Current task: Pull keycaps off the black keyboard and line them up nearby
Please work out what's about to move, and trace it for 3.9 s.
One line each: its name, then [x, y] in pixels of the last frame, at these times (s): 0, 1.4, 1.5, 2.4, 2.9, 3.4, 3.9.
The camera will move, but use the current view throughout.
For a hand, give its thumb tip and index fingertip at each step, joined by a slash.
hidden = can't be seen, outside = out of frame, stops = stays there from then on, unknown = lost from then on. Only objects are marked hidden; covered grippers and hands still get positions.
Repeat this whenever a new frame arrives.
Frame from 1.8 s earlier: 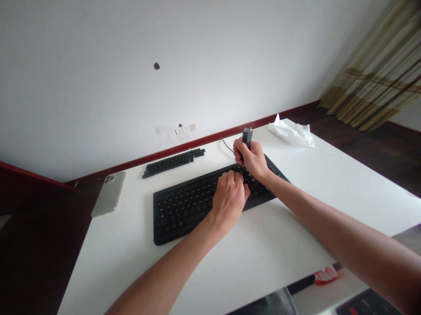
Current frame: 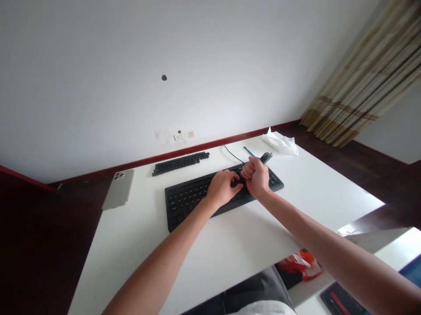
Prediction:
black keycap puller tool: [261, 162] [254, 147] [254, 145] [253, 148] [252, 148] stops
black keycap: hidden hidden hidden [238, 184] [205, 166] [208, 162] hidden
left hand: [241, 185]/[239, 182] [243, 186]/[241, 177] [241, 185]/[238, 181] [238, 185]/[244, 183] [203, 170]/[207, 165] [206, 162]/[208, 164] [205, 160]/[206, 161]
right hand: [248, 156]/[258, 170] [245, 144]/[257, 156] [246, 142]/[256, 152] [246, 146]/[257, 155] [244, 147]/[255, 155] stops

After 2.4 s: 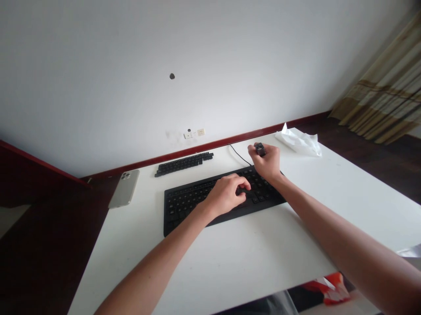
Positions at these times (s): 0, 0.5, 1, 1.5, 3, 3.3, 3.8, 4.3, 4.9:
black keycap puller tool: [260, 150] [258, 149] [256, 151] [255, 150] [253, 152] [250, 150] [245, 151] [176, 180] [177, 188]
black keycap: [241, 190] [207, 168] [211, 163] hidden hidden hidden hidden hidden hidden
left hand: [241, 192]/[248, 189] [205, 172]/[209, 167] [209, 164]/[211, 166] [208, 161]/[209, 162] [148, 151]/[155, 152] [150, 166]/[156, 166] [151, 191]/[164, 209] [164, 203]/[173, 216] [169, 219]/[175, 216]
right hand: [251, 148]/[264, 158] [249, 148]/[262, 158] [247, 149]/[260, 160] [246, 151]/[259, 159] [244, 151]/[257, 161] [243, 151]/[250, 159] [237, 142]/[230, 154] [157, 200]/[171, 203] [170, 212]/[172, 207]

